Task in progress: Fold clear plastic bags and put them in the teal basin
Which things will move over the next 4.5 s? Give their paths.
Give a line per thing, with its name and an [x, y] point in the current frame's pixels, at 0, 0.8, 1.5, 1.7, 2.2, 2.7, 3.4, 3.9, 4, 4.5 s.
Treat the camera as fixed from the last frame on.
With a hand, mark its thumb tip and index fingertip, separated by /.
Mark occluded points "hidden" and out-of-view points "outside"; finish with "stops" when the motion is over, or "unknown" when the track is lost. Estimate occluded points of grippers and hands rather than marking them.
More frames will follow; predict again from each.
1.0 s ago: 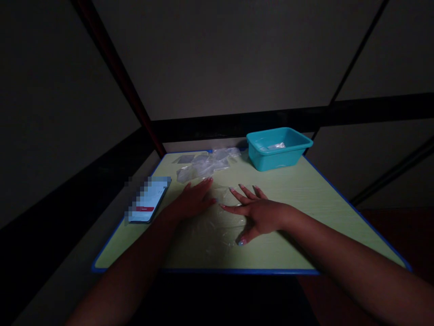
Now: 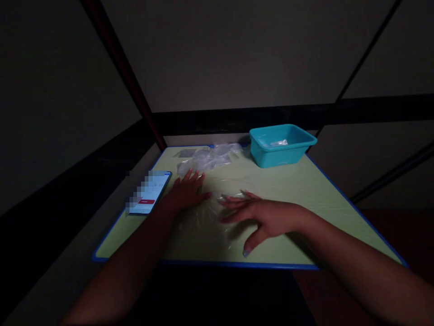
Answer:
clear plastic bag: [214, 214] [219, 201] [223, 199] [223, 199] stops
left hand: [211, 194]/[205, 175] [224, 212]/[218, 205] [215, 201]/[211, 196] [214, 200]/[210, 195] [217, 201]/[216, 198] [216, 198]/[214, 199] [216, 197]/[216, 200] [215, 197]/[215, 200] [215, 198]/[215, 200] [223, 195]/[223, 188]
right hand: [246, 257]/[221, 223] [230, 207]/[220, 211] [242, 220]/[238, 206] [245, 220]/[243, 210] [247, 212]/[245, 214] [252, 217]/[245, 211] [252, 214]/[246, 210] [256, 214]/[255, 210] [259, 216]/[258, 210] [261, 213]/[260, 210]

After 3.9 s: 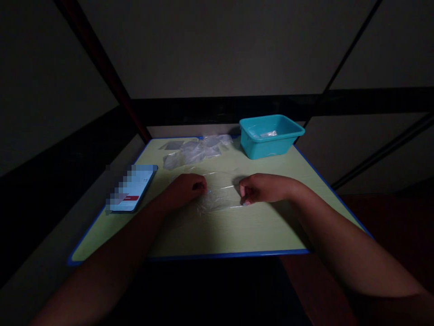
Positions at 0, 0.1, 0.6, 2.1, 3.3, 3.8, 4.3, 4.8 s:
clear plastic bag: [216, 192] [216, 192] [216, 192] [213, 191] [216, 191] [216, 191] [205, 195] [201, 194]
left hand: [204, 190]/[204, 193] [204, 191]/[204, 193] [212, 187]/[212, 180] [219, 205]/[219, 182] [217, 206]/[212, 178] unknown
right hand: [245, 205]/[244, 201] [248, 206]/[247, 202] [250, 204]/[249, 201] [231, 215]/[221, 194] [236, 240]/[237, 202] [235, 205]/[243, 179] [224, 216]/[214, 188] [223, 204]/[216, 182]

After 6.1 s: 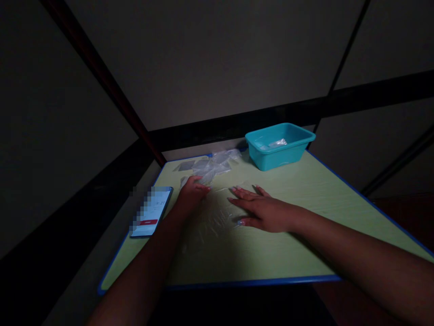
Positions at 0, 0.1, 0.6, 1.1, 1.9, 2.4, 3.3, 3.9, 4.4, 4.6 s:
left hand: [208, 187]/[203, 179] [209, 188]/[206, 182] [213, 197]/[209, 196] [208, 201]/[207, 203] [209, 211]/[205, 211] [211, 209]/[208, 211] [212, 200]/[215, 185] [209, 207]/[208, 189] [214, 218]/[213, 200] [215, 219]/[213, 199]

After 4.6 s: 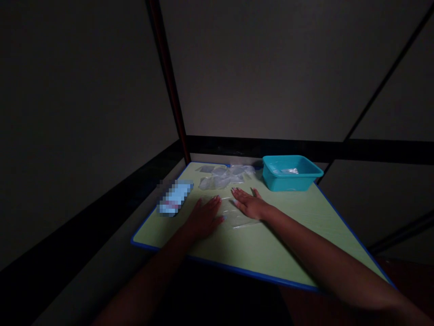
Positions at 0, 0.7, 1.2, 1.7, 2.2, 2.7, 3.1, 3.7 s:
left hand: [222, 218]/[223, 202] [207, 190]/[205, 191] [208, 197]/[206, 196] [206, 194]/[204, 194] [205, 247]/[212, 244] [202, 242]/[212, 232] [203, 232]/[209, 226] [208, 194]/[206, 191]
right hand: [234, 203]/[230, 192] [245, 201]/[243, 188] [246, 201]/[245, 188] [247, 201]/[245, 188] [246, 201]/[245, 185] [266, 230]/[256, 226] [263, 229]/[253, 218] [261, 227]/[252, 216]

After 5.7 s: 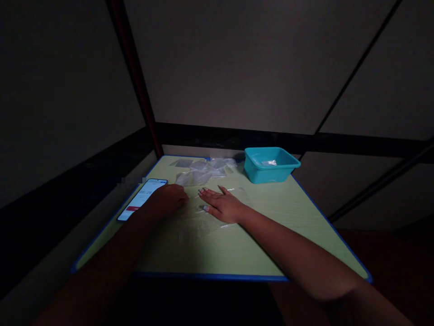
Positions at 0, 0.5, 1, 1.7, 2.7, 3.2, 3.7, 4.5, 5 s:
left hand: [183, 200]/[186, 204] [185, 199]/[186, 202] [212, 210]/[213, 188] [210, 205]/[207, 187] [198, 210]/[187, 197] [199, 200]/[191, 188] [191, 200]/[186, 190] [193, 182]/[192, 193] [197, 185]/[196, 197]
right hand: [204, 209]/[198, 195] [200, 206]/[194, 194] [203, 211]/[194, 197] [203, 210]/[193, 194] [200, 210]/[194, 195] [199, 209]/[193, 195] [200, 204]/[194, 190] [250, 220]/[238, 214] [250, 237]/[236, 238]

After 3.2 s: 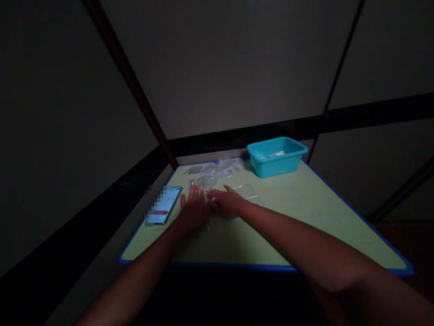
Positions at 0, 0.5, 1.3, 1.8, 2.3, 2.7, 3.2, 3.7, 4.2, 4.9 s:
clear plastic bag: [216, 207] [215, 207] [216, 207] [217, 208] [214, 206] [213, 206] [216, 202] [222, 201] [222, 200] [223, 197]
left hand: [209, 201]/[202, 191] [202, 201]/[198, 193] [200, 184]/[202, 195] [203, 187]/[205, 198] [231, 231]/[237, 207] [228, 237]/[234, 225] [221, 217]/[225, 217] [216, 207]/[220, 209] [207, 203]/[209, 198] [202, 197]/[201, 203]
right hand: [210, 208]/[204, 196] [209, 203]/[203, 192] [254, 213]/[243, 209] [257, 229]/[244, 231] [253, 232]/[240, 231] [246, 221]/[243, 226] [244, 208]/[242, 212] [251, 193]/[252, 196] [249, 188]/[252, 194] [251, 186]/[256, 191]

